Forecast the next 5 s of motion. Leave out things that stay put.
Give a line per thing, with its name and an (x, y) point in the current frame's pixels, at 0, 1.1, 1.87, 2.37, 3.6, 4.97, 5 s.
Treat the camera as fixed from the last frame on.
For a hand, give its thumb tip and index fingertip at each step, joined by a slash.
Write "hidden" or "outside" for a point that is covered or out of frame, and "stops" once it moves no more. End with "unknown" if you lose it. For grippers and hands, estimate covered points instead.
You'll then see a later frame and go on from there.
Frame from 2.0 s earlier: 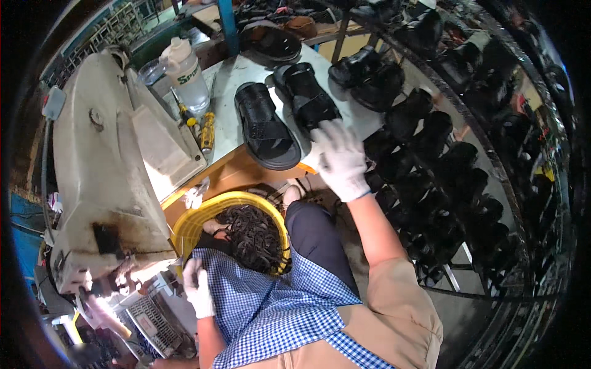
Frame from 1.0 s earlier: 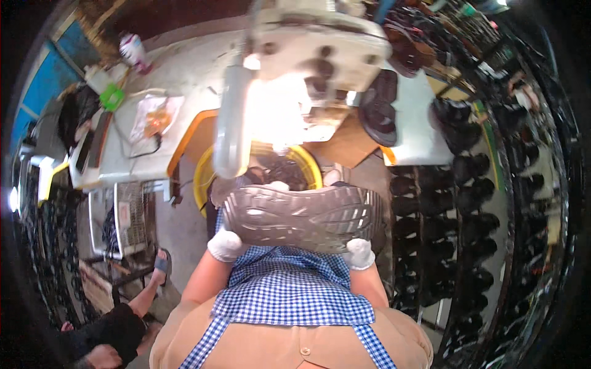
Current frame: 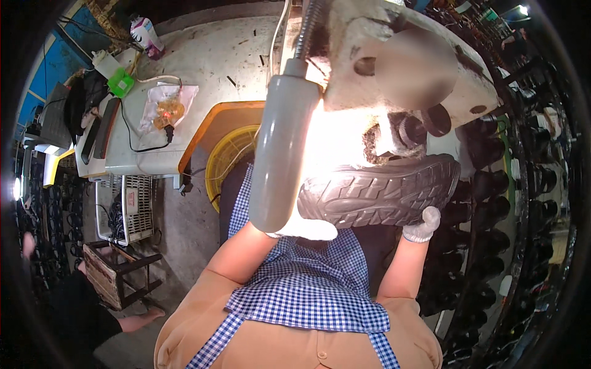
black sandal: (379, 192) (361, 193) (255, 190) (308, 208) (290, 176) (351, 195) (351, 197)
left hand: (329, 234)/(342, 172) (305, 231)/(313, 174) (205, 213)/(217, 169) (277, 185)/(285, 169) (299, 179)/(297, 158) (280, 200)/(275, 176) (277, 199)/(274, 176)
right hand: (423, 213)/(429, 173) (409, 219)/(422, 179) (285, 223)/(281, 181) (319, 218)/(310, 174) (339, 185)/(336, 144) (394, 213)/(396, 172) (393, 215)/(395, 173)

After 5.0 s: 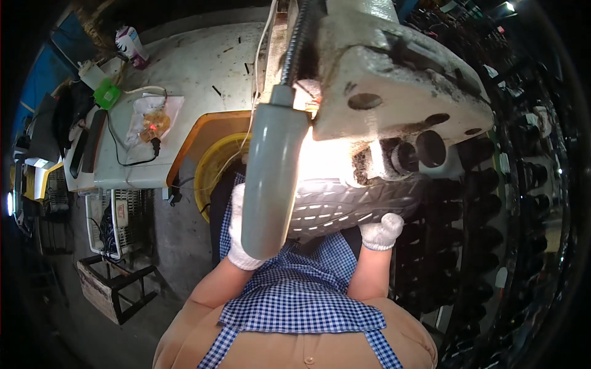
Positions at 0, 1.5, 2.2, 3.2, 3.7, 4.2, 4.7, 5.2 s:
black sandal: (340, 205) (328, 200) (341, 224) (417, 136) (413, 312) (426, 326) hidden hidden
black sandal: (407, 150) (407, 150) (407, 150) (384, 132) (419, 301) (429, 317) hidden hidden
left hand: (266, 211)/(262, 187) (307, 209)/(297, 173) (280, 218)/(308, 188) (279, 200)/(281, 197) (272, 181)/(278, 177) (283, 183)/(286, 176) (299, 206)/(299, 199) (293, 221)/(293, 213)
right hand: (383, 221)/(383, 178) (354, 205)/(388, 168) (426, 245)/(387, 236) (395, 167)/(400, 170) (389, 311)/(387, 316) (418, 328)/(419, 332) (427, 292)/(439, 292) (429, 291)/(436, 290)

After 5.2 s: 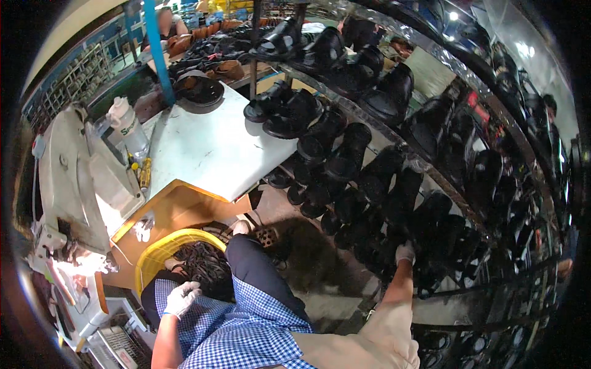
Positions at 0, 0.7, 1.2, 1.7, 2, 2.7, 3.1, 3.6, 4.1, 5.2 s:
black sandal: hidden (412, 263) (250, 172) (199, 269) (193, 296) (184, 252) (167, 270) (137, 291) (149, 300) (146, 269)
black sandal: hidden (388, 258) (197, 184) (160, 176) stops
left hand: (198, 292)/(198, 286) (203, 294)/(204, 286) (200, 298)/(190, 280) (157, 291)/(160, 269) (152, 292)/(160, 278) (159, 294)/(158, 256) (140, 286)/(141, 267) (120, 331)/(124, 299) (131, 287)/(135, 271) (122, 289)/(115, 277)
right hand: (396, 246)/(404, 239) (392, 271)/(398, 269) (250, 208)/(254, 191) (226, 259)/(222, 247) (235, 279)/(219, 268) (245, 240)/(230, 220) (206, 266)/(199, 233) (149, 296)/(136, 267) (138, 289)/(135, 274) (168, 225)/(181, 190)

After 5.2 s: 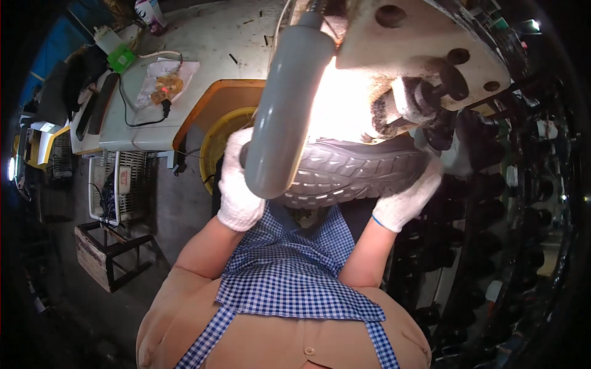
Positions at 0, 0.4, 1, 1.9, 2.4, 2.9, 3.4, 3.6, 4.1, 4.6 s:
black sandal: (342, 171) (345, 172) (286, 184) (375, 206) (436, 101) (422, 115) stops
black sandal: (440, 131) (440, 131) (440, 131) (440, 131) (440, 131) (482, 180) (341, 221) (337, 208) (348, 215) (376, 185)
left hand: (265, 156)/(259, 131) (236, 147)/(243, 127) (205, 153)/(209, 133) (286, 180)/(312, 157) (300, 195)/(304, 187) (303, 196)/(310, 190) (245, 167)/(277, 170) (281, 217)/(299, 176) (288, 261)/(324, 179) (326, 203)/(340, 147)
right hand: (432, 174)/(438, 145) (395, 192)/(380, 152) (295, 197)/(296, 151) (435, 222)/(432, 196) (397, 136)/(402, 114) (476, 191)/(488, 186) (379, 242)/(381, 209) (369, 240)/(371, 205) (389, 245)/(394, 201) (413, 221)/(423, 182)

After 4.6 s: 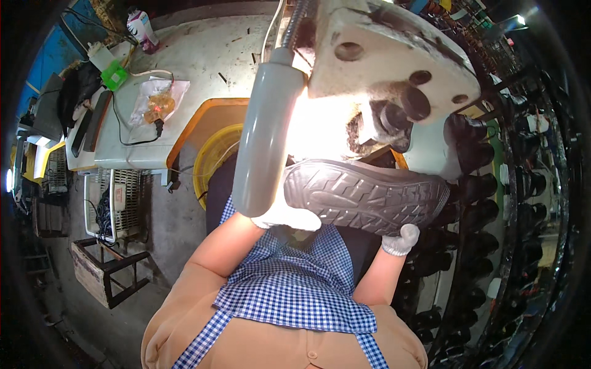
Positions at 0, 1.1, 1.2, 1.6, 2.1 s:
black sandal: (365, 196) (297, 187) (286, 185) (273, 201) (308, 201)
left hand: (315, 216)/(328, 162) (213, 201)/(239, 151) (202, 199)/(224, 151) (183, 200)/(201, 173) (283, 184)/(280, 161)
right hand: (405, 228)/(413, 189) (302, 218)/(307, 174) (282, 216)/(285, 176) (288, 224)/(273, 188) (316, 204)/(322, 171)

